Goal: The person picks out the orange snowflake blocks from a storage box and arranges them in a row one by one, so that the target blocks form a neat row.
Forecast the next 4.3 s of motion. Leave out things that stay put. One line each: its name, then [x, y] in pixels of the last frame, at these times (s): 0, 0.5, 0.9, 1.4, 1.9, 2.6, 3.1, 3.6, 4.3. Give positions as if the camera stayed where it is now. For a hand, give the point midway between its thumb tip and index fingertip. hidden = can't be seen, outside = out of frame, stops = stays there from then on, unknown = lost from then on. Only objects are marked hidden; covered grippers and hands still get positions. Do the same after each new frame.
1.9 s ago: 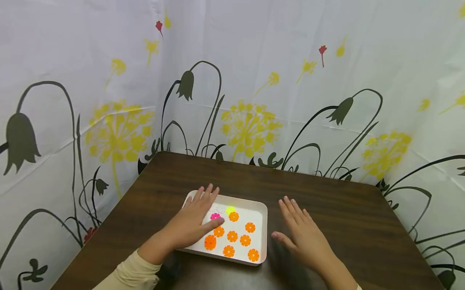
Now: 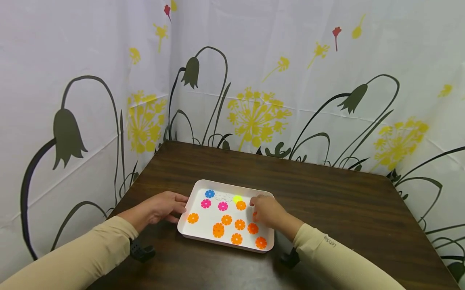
orange snowflake block: [256, 217] [256, 217] [255, 218] [255, 209] [285, 199] [284, 216] stops
right hand: [243, 211] [244, 214] [244, 214] [244, 214] [269, 195] [274, 211] [272, 212] [272, 212] [271, 199]

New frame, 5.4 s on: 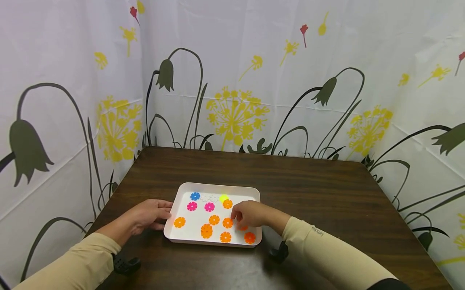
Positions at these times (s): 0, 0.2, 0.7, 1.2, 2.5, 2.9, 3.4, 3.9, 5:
orange snowflake block: [241, 226] [241, 226] [241, 224] [240, 223] [280, 207] [279, 211] [277, 212] [277, 212] hidden
right hand: [227, 223] [227, 224] [230, 222] [232, 222] [266, 203] [265, 207] [264, 208] [264, 204] [231, 210]

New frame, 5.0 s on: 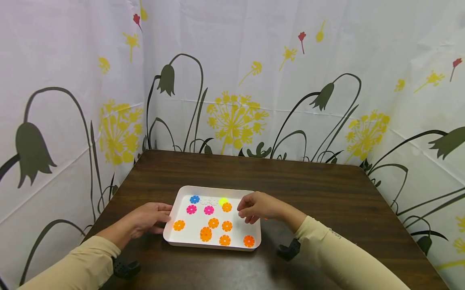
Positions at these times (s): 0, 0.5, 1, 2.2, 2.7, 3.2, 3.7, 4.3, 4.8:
orange snowflake block: [248, 241] [248, 241] [247, 242] [244, 236] [251, 213] [281, 205] [286, 213] stops
right hand: [230, 213] [231, 237] [234, 239] [234, 236] [238, 207] [269, 200] [275, 207] [274, 210] [252, 192]

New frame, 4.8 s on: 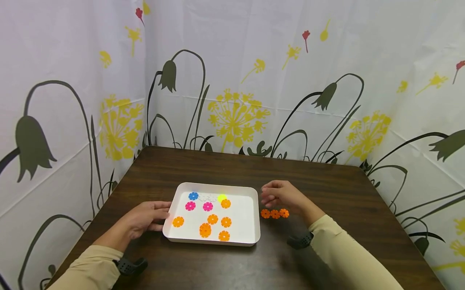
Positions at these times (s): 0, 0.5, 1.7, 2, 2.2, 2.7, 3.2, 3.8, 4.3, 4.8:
orange snowflake block: [226, 204] [226, 204] [224, 205] [228, 202] [233, 197] [253, 191] [290, 197] [293, 212] stops
right hand: [252, 191] [222, 197] [216, 204] [217, 200] [220, 193] [242, 187] [277, 193] [281, 207] [276, 197] [247, 192]

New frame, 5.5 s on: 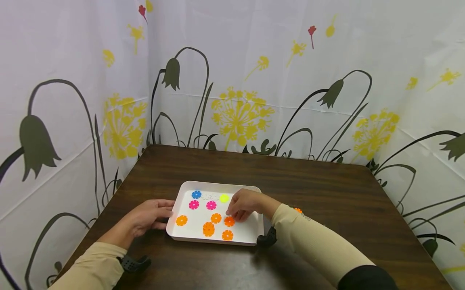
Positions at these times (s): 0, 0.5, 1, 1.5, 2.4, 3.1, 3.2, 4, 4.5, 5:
orange snowflake block: [230, 221] [229, 221] [235, 213] [251, 202] [307, 211] stops
right hand: [219, 212] [220, 219] [225, 212] [241, 199] [295, 208] [289, 202] [284, 197] [220, 197] [206, 211] [209, 214]

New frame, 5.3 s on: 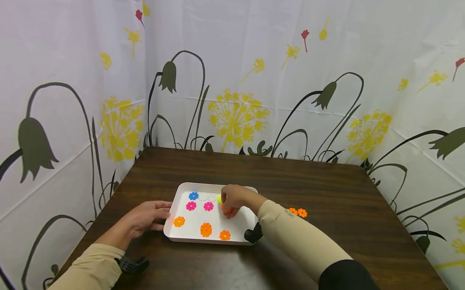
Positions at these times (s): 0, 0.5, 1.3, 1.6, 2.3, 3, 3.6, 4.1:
orange snowflake block: [227, 211] [268, 192] [313, 210] [312, 212] stops
right hand: [214, 207] [256, 191] [301, 208] [299, 209] [293, 200] [228, 206] [216, 231] [219, 226]

